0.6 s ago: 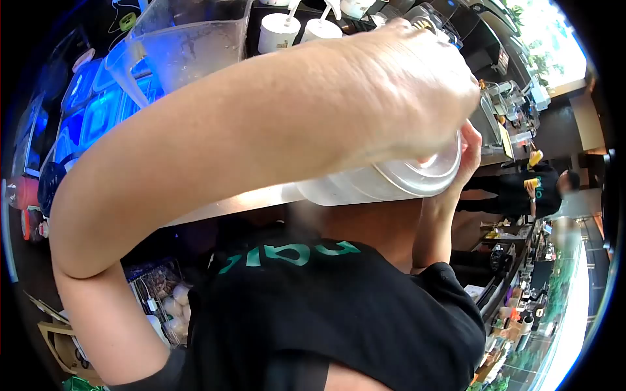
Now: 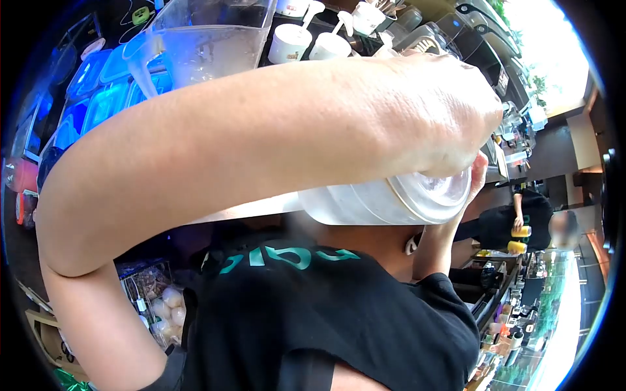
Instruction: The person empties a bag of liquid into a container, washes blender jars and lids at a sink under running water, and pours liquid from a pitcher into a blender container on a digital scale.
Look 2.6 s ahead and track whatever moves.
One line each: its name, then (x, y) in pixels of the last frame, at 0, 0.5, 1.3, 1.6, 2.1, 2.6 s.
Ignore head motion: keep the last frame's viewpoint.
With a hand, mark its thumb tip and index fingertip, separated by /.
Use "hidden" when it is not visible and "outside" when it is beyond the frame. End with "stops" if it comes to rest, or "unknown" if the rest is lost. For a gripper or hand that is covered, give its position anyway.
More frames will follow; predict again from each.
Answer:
large translucent pitcher with clear lid: (391, 195) (431, 95) outside (343, 6) (392, 50) (386, 56)
left hand: (442, 137)/(457, 117) (131, 125)/(140, 93) (175, 192)/(169, 185) stops
right hand: (480, 154)/(456, 137) (536, 95)/(520, 81) unknown

